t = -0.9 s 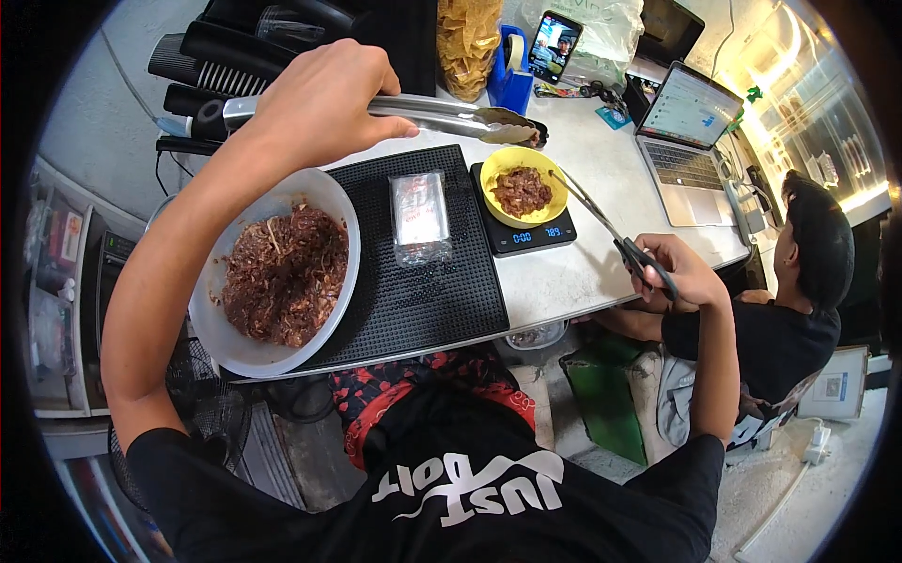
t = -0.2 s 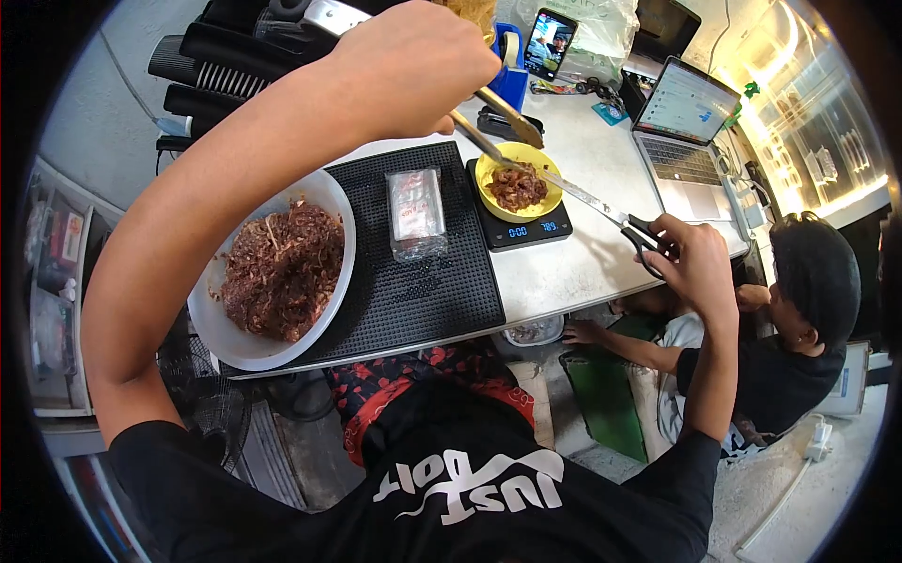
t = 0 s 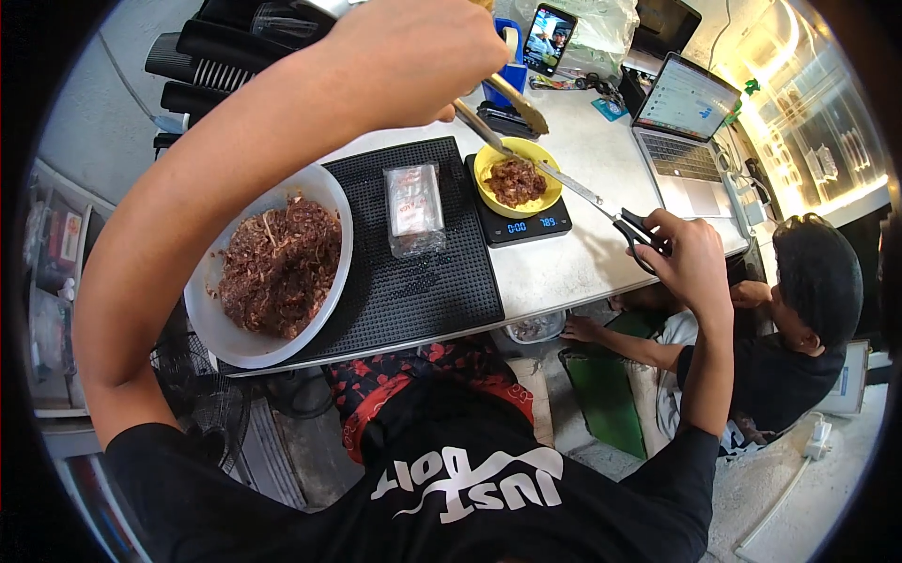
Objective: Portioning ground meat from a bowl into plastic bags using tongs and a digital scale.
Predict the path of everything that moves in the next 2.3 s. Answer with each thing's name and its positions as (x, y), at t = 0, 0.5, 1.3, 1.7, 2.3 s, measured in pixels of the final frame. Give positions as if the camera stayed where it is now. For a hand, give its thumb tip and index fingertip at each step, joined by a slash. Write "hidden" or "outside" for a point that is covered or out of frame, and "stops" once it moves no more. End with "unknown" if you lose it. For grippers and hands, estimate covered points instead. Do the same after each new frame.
metal tongs: (469, 96) (208, 153) (236, 287) (226, 299) (224, 323)
black-handled scissors: (612, 215) (627, 207) (311, 238) (336, 234) (336, 234)
left hand: (437, 82)/(414, 74) (194, 194)/(172, 128) (228, 326)/(197, 299) (233, 320)/(185, 273) (380, 393)/(371, 380)
right hand: (637, 250)/(650, 233) (642, 244)/(649, 226) (344, 208)/(339, 203) (416, 265)/(411, 248) (430, 249)/(425, 229)

